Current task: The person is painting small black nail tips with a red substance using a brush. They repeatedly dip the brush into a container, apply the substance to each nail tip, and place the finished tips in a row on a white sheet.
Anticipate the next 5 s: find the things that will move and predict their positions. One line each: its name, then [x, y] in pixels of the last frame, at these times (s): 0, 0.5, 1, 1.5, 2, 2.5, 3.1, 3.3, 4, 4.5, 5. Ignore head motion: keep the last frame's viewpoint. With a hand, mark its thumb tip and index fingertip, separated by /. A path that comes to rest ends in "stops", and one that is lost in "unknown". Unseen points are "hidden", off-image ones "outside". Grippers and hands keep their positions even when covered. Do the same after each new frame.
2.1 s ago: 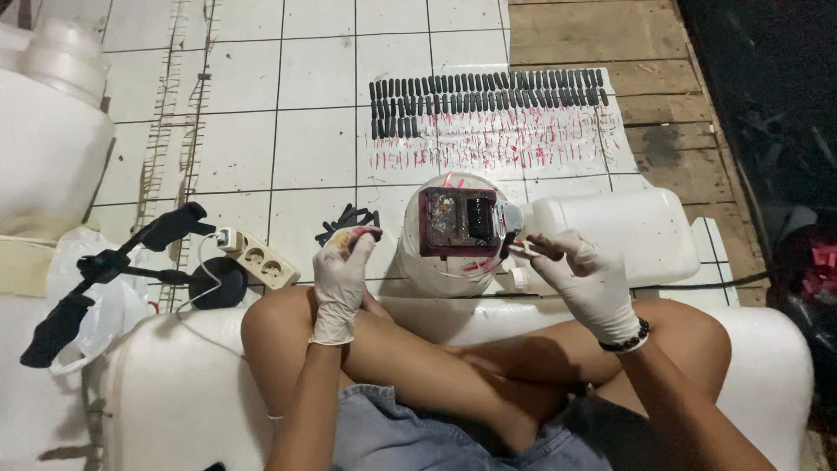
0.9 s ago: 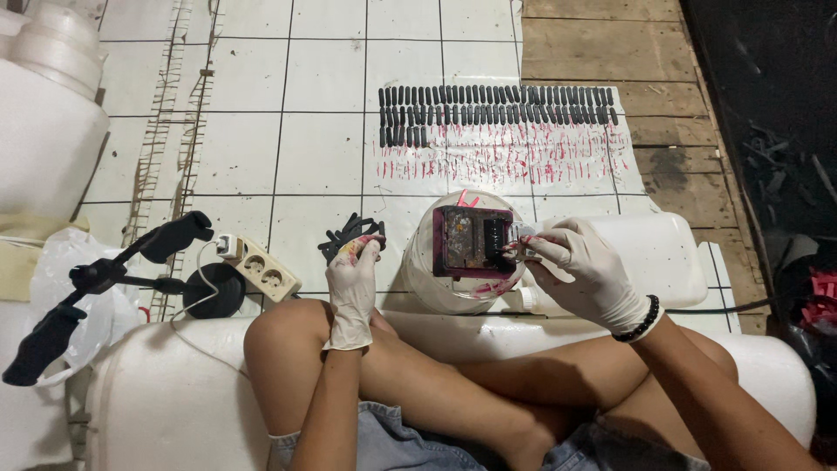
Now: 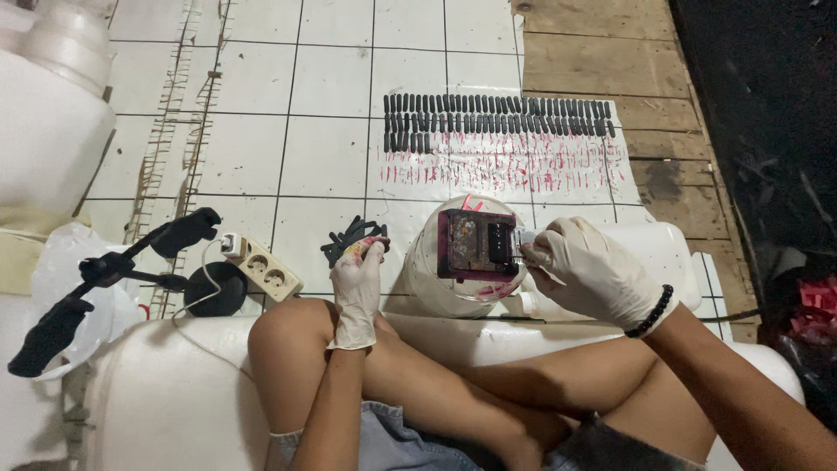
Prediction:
small stained white clothespin: [527, 258] [564, 282] [557, 329] [508, 367] [555, 229] [451, 142] [440, 140] [439, 141] [440, 144] [471, 118] [581, 283]
black nail tip: [529, 268] [546, 276] [539, 325] [489, 362] [536, 224] [441, 140] [431, 145] [430, 145] [431, 150] [434, 140] [434, 140]
left hand: [383, 245]/[386, 240] [380, 247]/[383, 241] [400, 293]/[410, 288] [510, 371]/[504, 357] [366, 242]/[383, 227] [345, 181]/[355, 178] [343, 178]/[355, 175] [342, 178]/[355, 176] [342, 179]/[355, 175] [321, 184]/[328, 180] [316, 206]/[322, 209]
right hand: [535, 266]/[536, 259] [574, 284]/[571, 296] [582, 332]/[559, 321] [528, 377]/[521, 350] [573, 238]/[564, 235] [456, 140]/[466, 149] [441, 139]/[452, 146] [437, 140]/[449, 145] [442, 142]/[454, 144] [469, 116]/[484, 118] [600, 290]/[601, 283]

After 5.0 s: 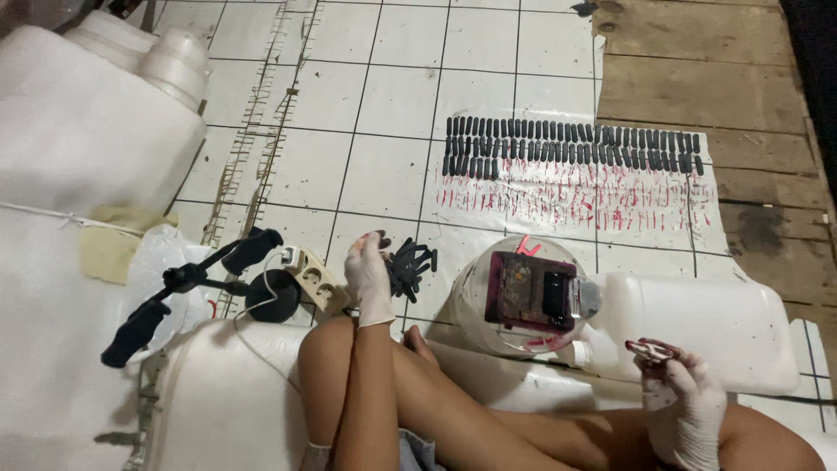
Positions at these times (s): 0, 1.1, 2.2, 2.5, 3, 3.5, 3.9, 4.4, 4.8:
small stained white clothespin: [650, 351] [600, 373] [540, 392] [541, 398] [603, 309] [585, 308] stops
black nail tip: hidden [452, 322] [523, 393] [525, 395] [584, 300] [569, 304] [567, 309] stops
left hand: [373, 236]/[379, 238] [447, 332]/[449, 340] [524, 402]/[518, 394] [519, 407]/[515, 397] [435, 292]/[441, 289] [426, 278]/[432, 272] stops
right hand: [673, 364]/[674, 353] [624, 388]/[628, 383] [553, 392]/[556, 391] [550, 402]/[552, 378] [609, 317]/[621, 312] [587, 314]/[597, 316] [594, 310]/[595, 315] [599, 313]/[605, 312] [592, 322]/[609, 321]

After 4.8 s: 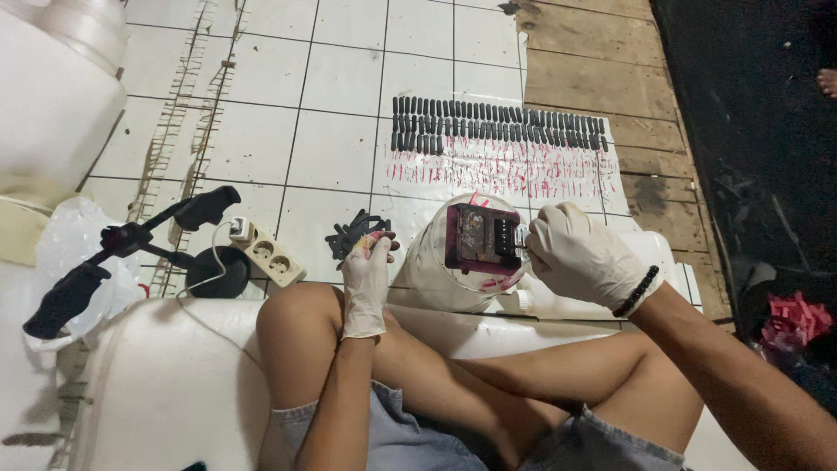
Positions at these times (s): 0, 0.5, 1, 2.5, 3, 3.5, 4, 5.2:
small stained white clothespin: [524, 245] [541, 246] [548, 308] [531, 356] [518, 355] [521, 352] [511, 376] [545, 245]
black nail tip: [514, 246] [532, 246] [537, 294] [531, 337] [517, 336] [500, 334] [492, 372] [529, 238]
left hand: [389, 240]/[393, 236] [384, 239]/[389, 236] [437, 293]/[434, 289] [528, 357]/[517, 344] [502, 348]/[496, 339] [486, 328]/[481, 320] [482, 363]/[486, 356] [392, 238]/[395, 237]
right hand: [535, 253]/[548, 248] [548, 250]/[551, 243] [566, 311]/[549, 300] [534, 376]/[520, 344] [521, 379]/[515, 350] [528, 373]/[532, 355] [519, 392]/[507, 371] [548, 255]/[558, 234]

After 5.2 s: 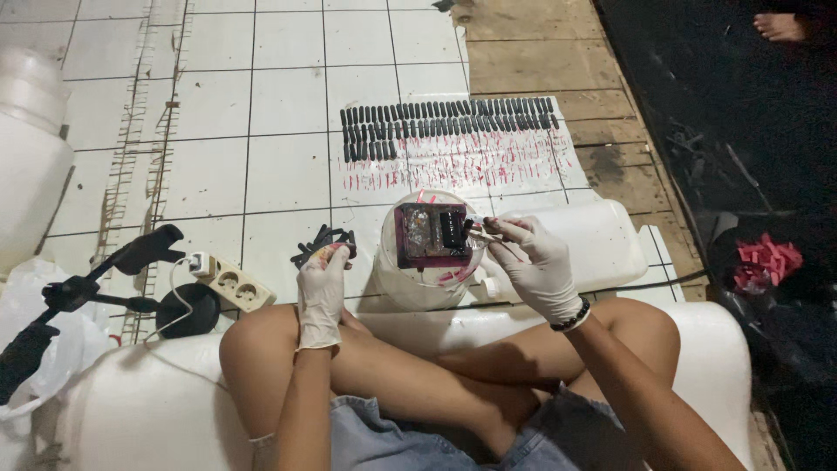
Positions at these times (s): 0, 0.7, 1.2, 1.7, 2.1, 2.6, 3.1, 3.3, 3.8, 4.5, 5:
small stained white clothespin: [481, 233] [457, 227] [466, 229] [474, 233] [489, 219] [506, 202] [448, 153] [417, 143] [403, 139] stops
black nail tip: [466, 229] [443, 227] [455, 233] [465, 237] [479, 222] [495, 205] [437, 155] [409, 147] [397, 145] stops
left hand: [345, 250]/[350, 248] [349, 249]/[352, 248] [351, 249]/[354, 249] [351, 249]/[353, 249] [350, 249]/[353, 249] [352, 247]/[356, 246] [345, 234]/[357, 238] [347, 230]/[355, 233] [348, 226]/[358, 231] stops
right hand: [487, 242]/[491, 221] [470, 232]/[461, 231] [477, 229]/[474, 236] [485, 234]/[488, 234] [481, 243]/[484, 236] [513, 194]/[502, 194] [458, 151]/[456, 150] [423, 141]/[424, 140] [406, 132]/[405, 136] [403, 135]/[403, 146] [401, 137]/[399, 144]

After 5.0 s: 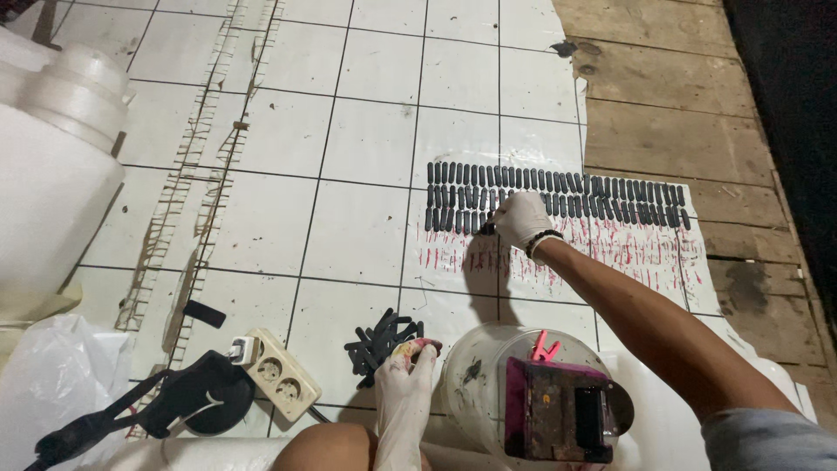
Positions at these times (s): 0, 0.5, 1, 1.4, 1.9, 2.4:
small stained white clothespin: [496, 218] [511, 207] [666, 383] [621, 463] [632, 465] [619, 468]
left hand: [429, 349]/[440, 350] [428, 348]/[439, 351] [430, 353]/[435, 354] [408, 371]/[408, 363] [389, 352]/[388, 367] [387, 359]/[379, 353]
right hand: [500, 216]/[496, 224] [519, 202]/[512, 207] [702, 395]/[689, 380] outside/[632, 446] outside/[638, 444] outside/[620, 447]

